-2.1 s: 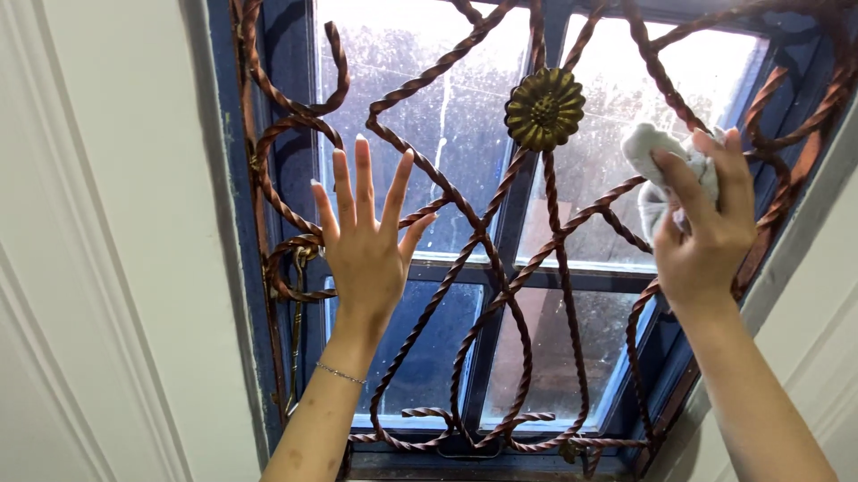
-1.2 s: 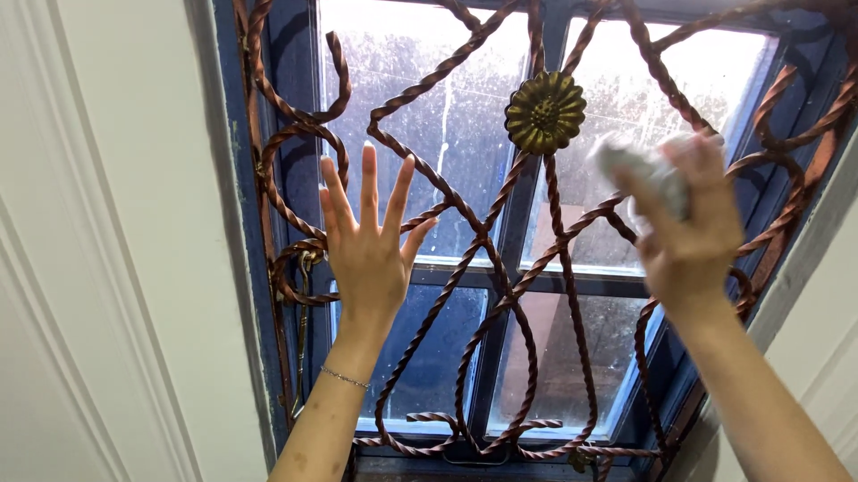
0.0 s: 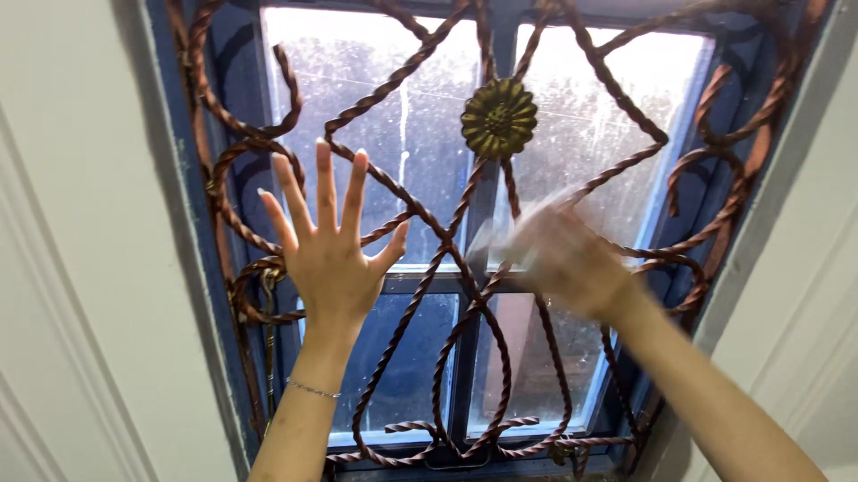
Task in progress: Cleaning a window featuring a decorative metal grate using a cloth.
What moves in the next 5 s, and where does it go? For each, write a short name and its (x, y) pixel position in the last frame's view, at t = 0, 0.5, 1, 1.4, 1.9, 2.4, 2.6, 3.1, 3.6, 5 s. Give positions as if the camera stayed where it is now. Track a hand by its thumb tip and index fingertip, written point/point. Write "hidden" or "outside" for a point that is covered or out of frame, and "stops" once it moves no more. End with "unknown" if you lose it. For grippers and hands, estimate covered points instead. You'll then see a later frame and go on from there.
light grey cleaning cloth: (530, 234) (508, 290) (704, 233) (476, 348) (660, 231) (480, 398) (543, 305) (470, 394) (581, 274) (465, 307)
right hand: (534, 253)/(522, 247) (467, 304)/(469, 287) (700, 241)/(697, 216) (458, 353)/(455, 343) (655, 243)/(648, 215) (481, 423)/(457, 422) (550, 327)/(525, 314) (453, 401)/(452, 387) (565, 294)/(556, 284) (437, 317)/(434, 312)

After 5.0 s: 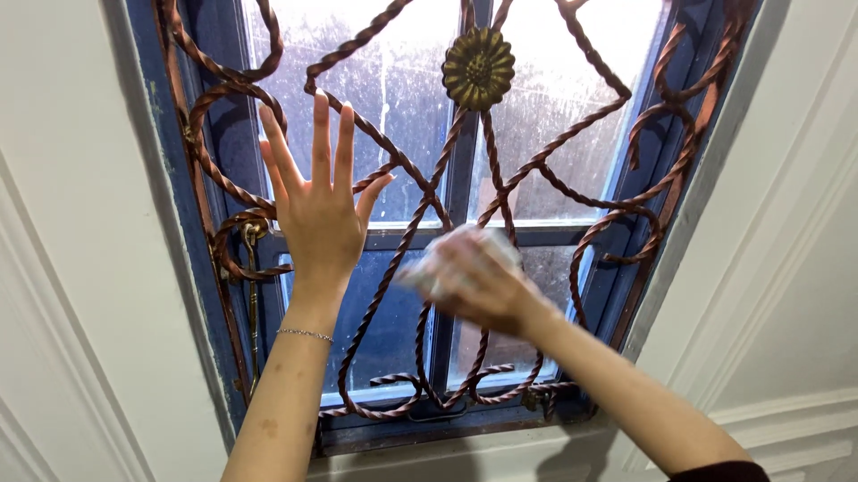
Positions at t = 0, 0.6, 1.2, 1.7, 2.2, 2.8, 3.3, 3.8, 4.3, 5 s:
light grey cleaning cloth: (456, 261) (494, 187) (681, 50) (542, 126) (533, 39) (667, 10) (501, 20) outside outside outside
left hand: (392, 177)/(349, 107) (388, 181)/(348, 109) (391, 177)/(350, 108) (390, 180)/(347, 110) (388, 179)/(347, 110) (386, 172)/(343, 102) (385, 170)/(344, 102) (382, 163)/(337, 93) stops
right hand: (429, 273)/(426, 268) (493, 201)/(490, 184) (693, 54)/(689, 21) (520, 138)/(514, 126) (524, 57)/(494, 53) outside (516, 40)/(487, 29) outside outside outside

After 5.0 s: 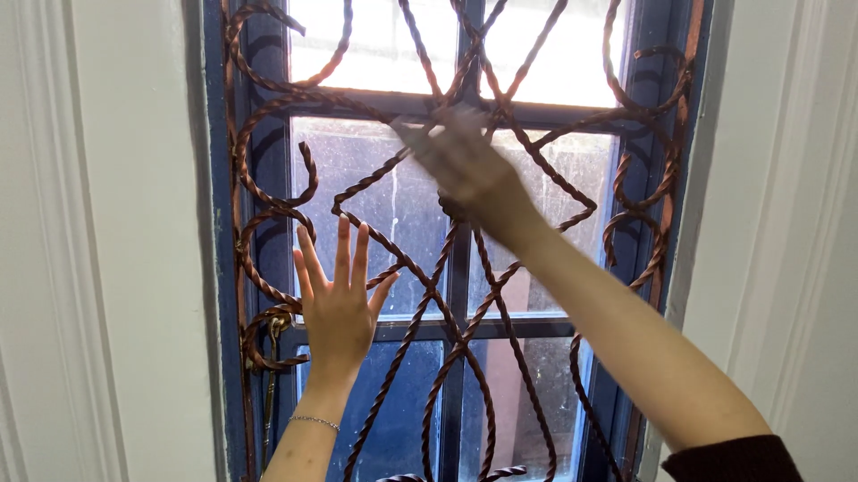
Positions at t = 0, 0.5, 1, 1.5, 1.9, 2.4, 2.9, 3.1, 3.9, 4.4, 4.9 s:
light grey cleaning cloth: (436, 134) (481, 147) (591, 184) (542, 195) (612, 133) (483, 127) (474, 93) (432, 162) (463, 192) (543, 147) (533, 192)
left hand: (399, 278)/(364, 224) (399, 278)/(366, 227) (399, 279)/(369, 226) (401, 273)/(370, 221) (367, 164)/(329, 107) (344, 155)/(324, 99) (356, 159)/(327, 103) (355, 158)/(328, 101) (350, 159)/(326, 104) stops
right hand: (445, 145)/(399, 129) (503, 166)/(465, 137) (580, 204)/(575, 167) (548, 215)/(536, 183) (591, 138)/(583, 98) (520, 139)/(467, 127) (489, 115)/(458, 67) (412, 174)/(372, 167) (452, 199)/(406, 193) (559, 170)/(526, 132) (526, 197)/(498, 177)

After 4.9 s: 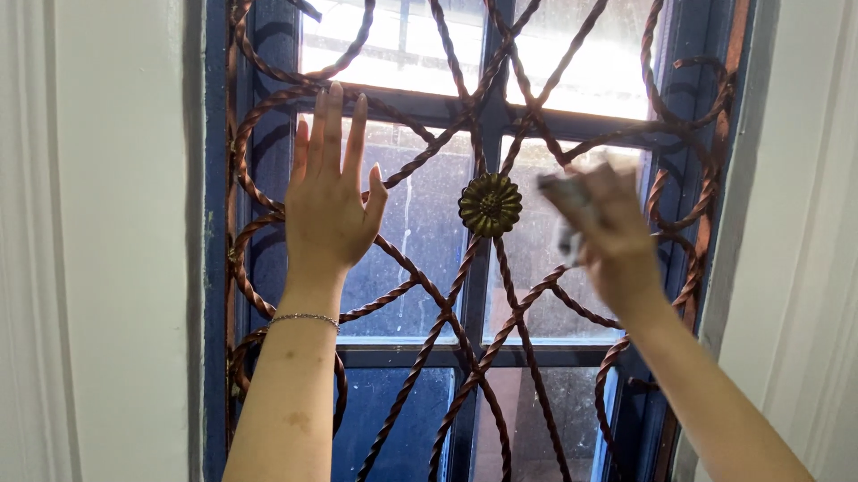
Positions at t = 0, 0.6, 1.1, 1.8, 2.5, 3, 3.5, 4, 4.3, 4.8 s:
light grey cleaning cloth: (572, 208) (491, 248) (538, 202) (570, 216) (569, 240) (542, 272) (510, 315) (499, 348) (500, 356) (472, 395)
left hand: (369, 166)/(359, 100) (368, 170)/(363, 107) (365, 174)/(372, 113) (365, 178)/(372, 123) (368, 186)/(376, 136) (369, 192)/(376, 142) (372, 198)/(376, 153) (374, 207)/(373, 166) (375, 207)/(373, 165) (379, 214)/(374, 172)
right hand: (562, 213)/(534, 190) (489, 267)/(450, 259) (542, 214)/(504, 195) (560, 239)/(549, 198) (563, 250)/(560, 224) (528, 279)/(509, 266) (493, 336)/(493, 317) (464, 405)/(457, 361) (471, 387)/(503, 349) (445, 439)/(456, 404)

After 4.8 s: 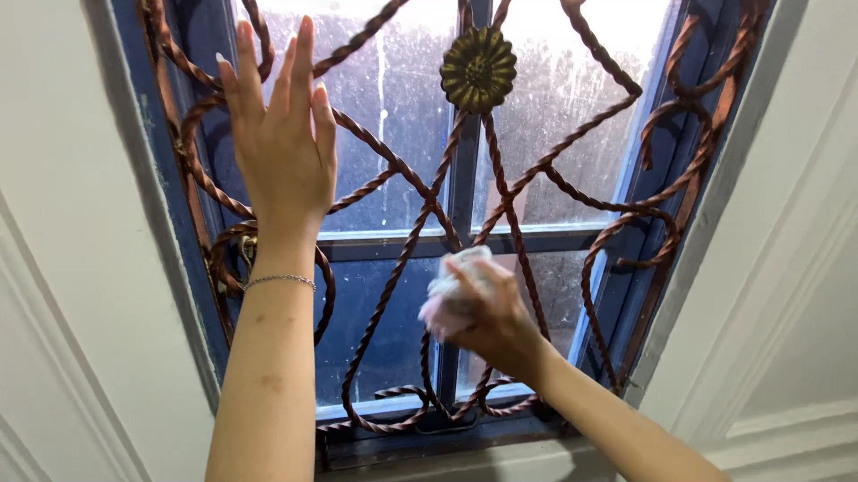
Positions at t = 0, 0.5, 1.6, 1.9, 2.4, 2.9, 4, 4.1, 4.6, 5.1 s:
light grey cleaning cloth: (456, 291) (612, 191) (574, 244) (520, 256) (514, 224) (496, 246) (502, 290) (526, 283) (475, 317) (643, 249)
left hand: (324, 91)/(308, 24) (324, 90)/(314, 27) (332, 119)/(318, 58) (335, 123)/(320, 66) (327, 124)/(316, 66) (328, 130)/(314, 74) (350, 236)/(317, 196) (354, 240)/(320, 198) (350, 246)/(322, 206) (350, 253)/(325, 210)
right hand: (430, 329)/(438, 302) (568, 200)/(604, 182) (545, 257)/(555, 241) (503, 265)/(539, 245) (492, 267)/(508, 209) (466, 262)/(472, 234) (499, 318)/(487, 298) (527, 301)/(518, 295) (475, 329)/(464, 316) (593, 272)/(606, 249)

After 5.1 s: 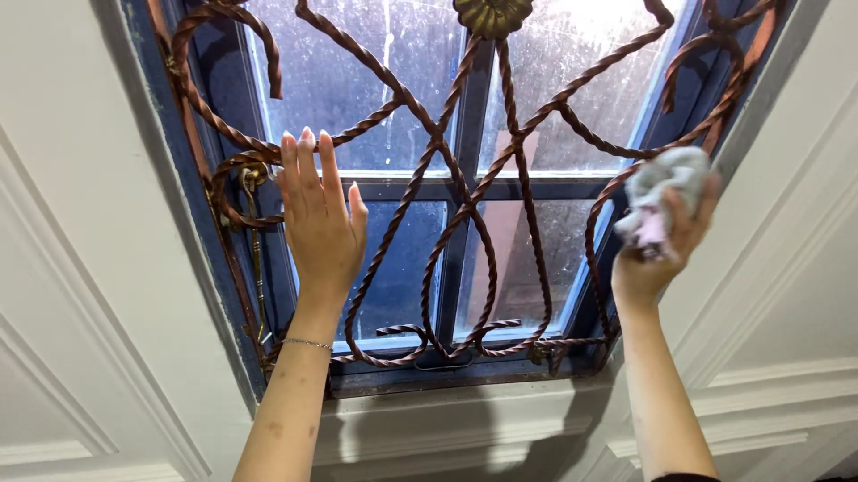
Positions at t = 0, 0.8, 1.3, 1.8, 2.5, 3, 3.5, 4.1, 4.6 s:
light grey cleaning cloth: (662, 198) (651, 255) (450, 336) (602, 303) (649, 240) (507, 271) (530, 227) (621, 138) (486, 210)
left hand: (349, 188)/(322, 138) (346, 187)/(321, 137) (339, 190)/(317, 140) (348, 193)/(327, 142) (333, 209)/(327, 158) stops
right hand: (605, 221)/(622, 197) (604, 266)/(614, 251) (448, 345)/(438, 338) (569, 311)/(586, 304) (623, 249)/(629, 241) (503, 286)/(518, 253) (512, 240)/(512, 223) (594, 154)/(607, 146) (489, 215)/(479, 202)

